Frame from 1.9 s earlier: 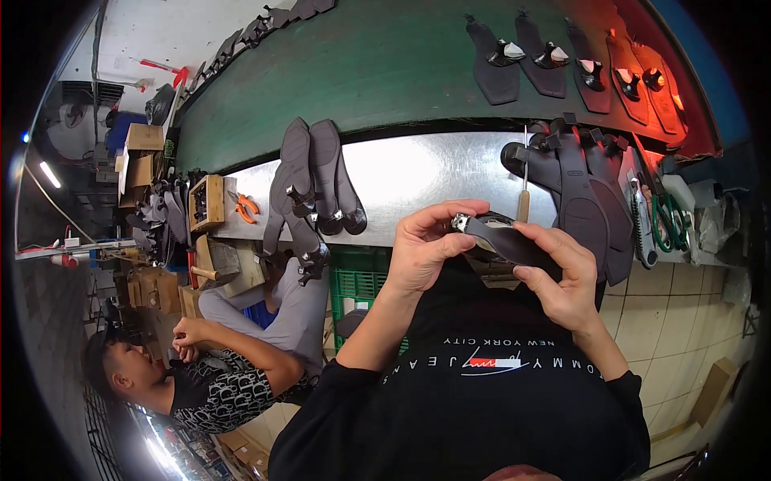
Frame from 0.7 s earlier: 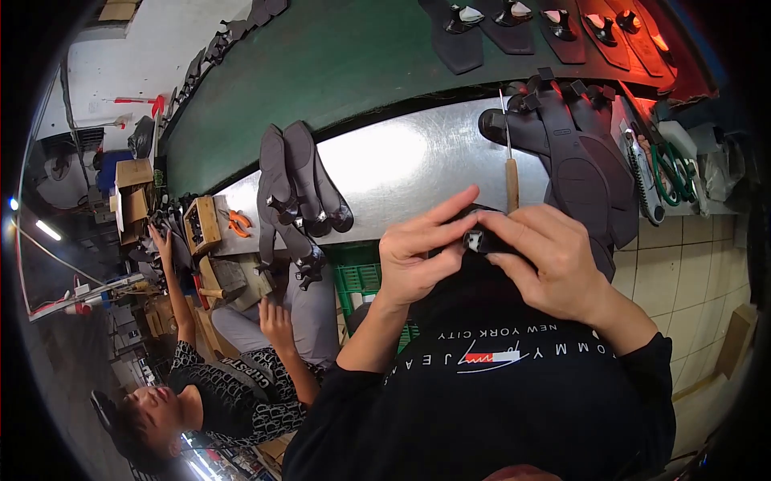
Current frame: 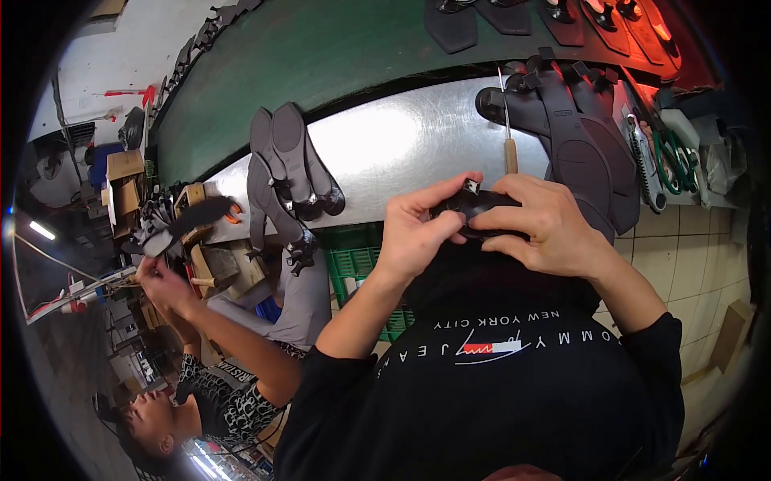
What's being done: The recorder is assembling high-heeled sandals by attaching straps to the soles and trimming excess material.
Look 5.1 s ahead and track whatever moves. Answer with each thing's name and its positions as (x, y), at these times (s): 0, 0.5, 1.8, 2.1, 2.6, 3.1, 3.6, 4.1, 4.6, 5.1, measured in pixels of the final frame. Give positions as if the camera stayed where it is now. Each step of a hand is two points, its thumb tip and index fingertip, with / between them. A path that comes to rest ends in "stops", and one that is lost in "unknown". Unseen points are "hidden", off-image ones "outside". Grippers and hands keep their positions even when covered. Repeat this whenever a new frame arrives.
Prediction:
black sandal sole: (500, 214) (500, 211) (496, 234) (495, 235) (401, 106) (420, 113) (484, 104) (517, 144) (527, 141) (515, 118)
glossy black heel: (467, 202) (468, 194) (455, 235) (452, 236) (335, 210) (403, 203) (448, 219) (438, 198) (428, 198) (418, 196)
wooden-handled awl: (510, 139) (510, 139) (510, 139) (510, 139) (510, 139) (528, 156) (488, 217) (470, 225) (479, 208) (465, 245)
left hand: (458, 215)/(470, 176) (462, 206)/(475, 170) (472, 219)/(478, 209) (469, 220)/(473, 215) (330, 189)/(337, 171) (386, 175)/(397, 172) (423, 174)/(443, 181) (385, 156)/(433, 169) (367, 158)/(421, 178) (360, 152)/(415, 172)
right hand: (496, 241)/(487, 223) (492, 239)/(494, 220) (492, 236)/(511, 226) (492, 237)/(501, 223) (553, 114)/(553, 103) (526, 165)/(518, 134) (488, 213)/(470, 184) (472, 225)/(465, 184) (488, 210)/(478, 200) (476, 240)/(469, 234)

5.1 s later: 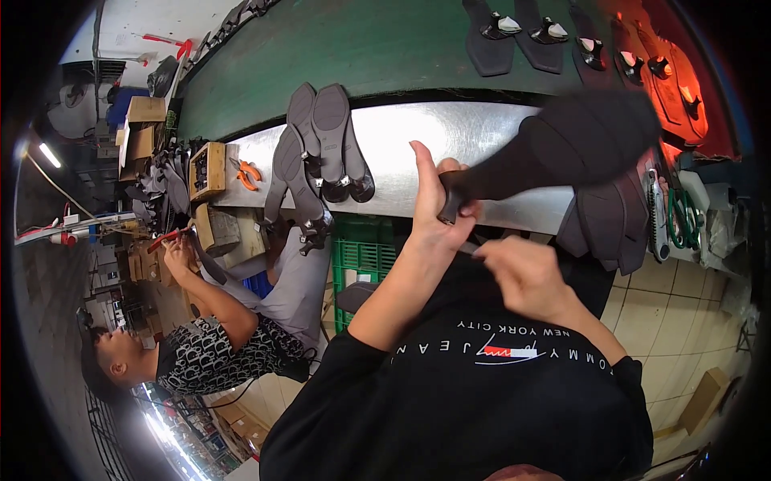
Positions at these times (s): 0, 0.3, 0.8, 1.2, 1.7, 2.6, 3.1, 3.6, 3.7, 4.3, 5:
black sandal sole: (554, 150) (384, 138) (428, 117) (327, 101) (335, 128) stops
glossy black heel: (452, 201) (472, 216) (468, 212) (337, 186) stops
black sandal sole: (489, 38) (489, 38) (489, 38) (489, 38) (489, 38) (489, 115) (601, 202) (541, 231) (541, 232) (537, 233) (537, 240)
glossy black heel: (500, 26) (500, 26) (500, 26) (500, 26) (500, 26) (485, 71) (504, 191) (494, 208) (494, 209) (496, 210) (505, 223)
wooden-handled awl: (492, 254) (496, 226) (472, 258) (540, 203) (585, 158) (588, 156) (551, 175) stops
left hand: (408, 146)/(457, 177) (426, 163)/(471, 182) (413, 157)/(467, 183) (307, 144)/(330, 140) (441, 55)/(423, 40) (475, 77)/(467, 57) (489, 202)/(492, 174) (483, 217)/(487, 183) (484, 218)/(488, 185) (489, 224)/(494, 193) (483, 238)/(502, 206)
right hand: (500, 253)/(496, 245) (502, 233)/(506, 232) (482, 268)/(487, 265) (540, 213)/(538, 218) (598, 179)/(594, 152) (595, 167)/(595, 156) (607, 216)/(614, 186) (538, 257)/(547, 205) (538, 259)/(545, 208) (542, 259)/(541, 213) (538, 259)/(542, 214)

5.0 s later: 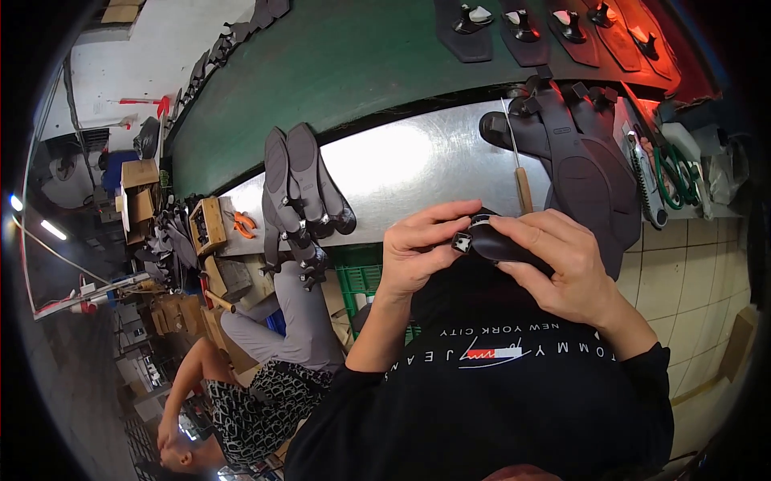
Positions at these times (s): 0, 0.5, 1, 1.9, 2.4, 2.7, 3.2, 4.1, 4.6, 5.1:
black sandal sole: (508, 244) (508, 243) (507, 235) (504, 238) (502, 229) (505, 231) (499, 241) (498, 253) (496, 255) (478, 250)
glossy black heel: (471, 236) (480, 244) (475, 224) (477, 221) (471, 213) (473, 218) (465, 244) (473, 261) (465, 259) (443, 257)
left hand: (456, 252)/(465, 219) (458, 253)/(477, 227) (466, 241)/(478, 200) (468, 234)/(480, 195) (467, 228)/(478, 189) (463, 228)/(467, 181) (462, 227)/(483, 212) (473, 235)/(492, 232) (483, 246)/(488, 240) (462, 243)/(461, 242)
right hand: (511, 265)/(503, 220) (510, 263)/(502, 221) (505, 247)/(505, 230) (500, 264)/(500, 240) (503, 255)/(501, 241) (502, 261)/(499, 246) (508, 247)/(521, 238) (508, 253)/(523, 246) (504, 256)/(511, 240) (493, 243)/(494, 232)

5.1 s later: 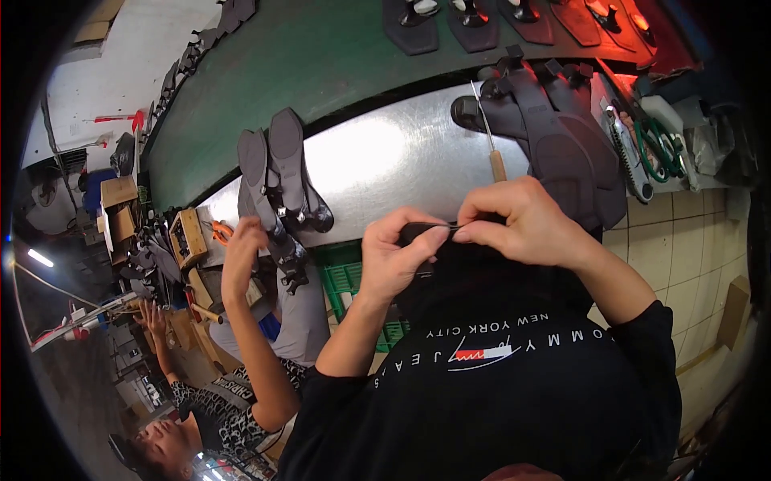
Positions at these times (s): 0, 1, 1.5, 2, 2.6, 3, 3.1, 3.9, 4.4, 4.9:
black sandal sole: (458, 238) (435, 129) (453, 134) (499, 137) (445, 106) (517, 155) (516, 150) (355, 126) (359, 155) (374, 145)
glossy black heel: (422, 248) (416, 228) (425, 229) (426, 224) (424, 222) (418, 224) (417, 222) (416, 220) (429, 218) (430, 220)
wooden-handled awl: (494, 150) (447, 236) (471, 209) (474, 223) (459, 235) (451, 236) (451, 245) (443, 273) (443, 247) (453, 227)
left hand: (441, 232)/(440, 231) (394, 186)/(412, 189) (402, 186)/(425, 193) (369, 187)/(422, 198) (390, 171)/(425, 184) (358, 183)/(418, 203) (358, 182)/(418, 201) (396, 179)/(402, 197) (386, 176)/(421, 196) (388, 179)/(426, 191)
right hand: (472, 229)/(473, 218) (457, 238)/(441, 190) (475, 214)/(455, 196) (472, 211)/(452, 195) (463, 237)/(448, 199) (463, 240)/(461, 235) (457, 253)/(459, 249) (455, 271)/(462, 267) (452, 250)/(435, 187) (455, 234)/(434, 188)

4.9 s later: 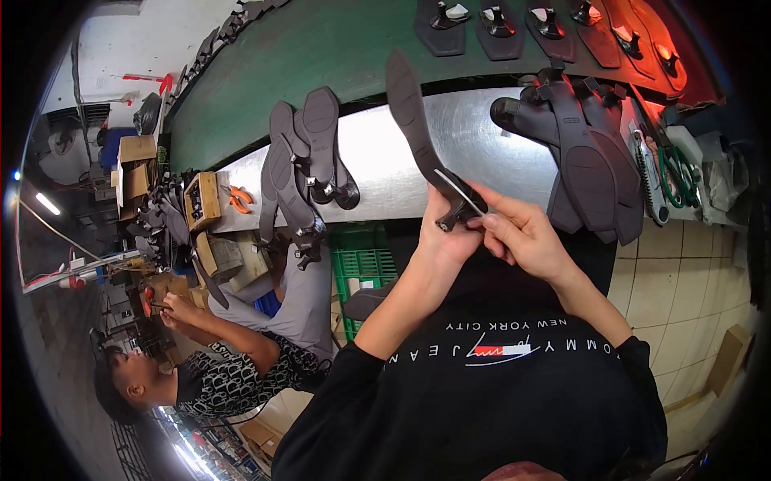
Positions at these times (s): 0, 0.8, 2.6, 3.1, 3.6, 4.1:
black sandal sole: (416, 130) (410, 155) (407, 164) (409, 160) (270, 159) (277, 169)
glossy black heel: (459, 210) (497, 199) (490, 226) (482, 223) (292, 205) (304, 228)
wooden-handled awl: (484, 216) (517, 203) (510, 225) (510, 211) (555, 173) (561, 118)
left hand: (424, 165)/(459, 182) (479, 195)/(477, 158) (474, 214)/(471, 179) (460, 205)/(464, 175) (270, 196)/(270, 188) (417, 36)/(393, 26)
right hand: (485, 224)/(470, 179) (520, 200)/(494, 172) (511, 224)/(488, 206) (516, 207)/(489, 197) (557, 161)/(533, 150) (573, 131)/(567, 115)

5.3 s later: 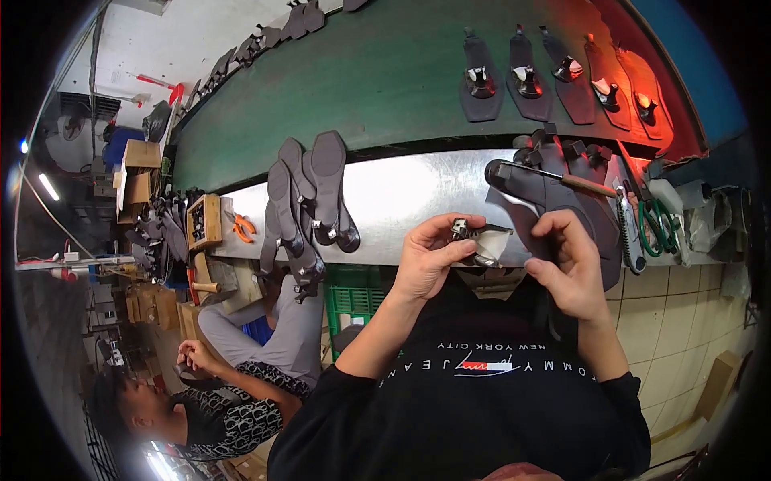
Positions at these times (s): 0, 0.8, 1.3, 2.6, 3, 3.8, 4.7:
black sandal sole: (542, 240) (513, 263) (510, 267) (501, 267) (496, 266) (511, 273) (491, 294)
glossy black heel: (481, 242) (474, 245) (476, 247) (478, 249) (473, 254) (474, 264) (461, 296)
left hand: (469, 246)/(471, 218) (465, 259)/(466, 230) (467, 264)/(471, 235) (460, 260)/(479, 227) (458, 269)/(473, 234) (467, 275)/(477, 251) (465, 285)/(474, 275)
right hand: (529, 265)/(543, 222) (521, 287)/(516, 246) (523, 283)/(516, 245) (506, 271)/(499, 251) (495, 275)/(487, 267) (491, 295)/(489, 283) (487, 292)/(498, 287)

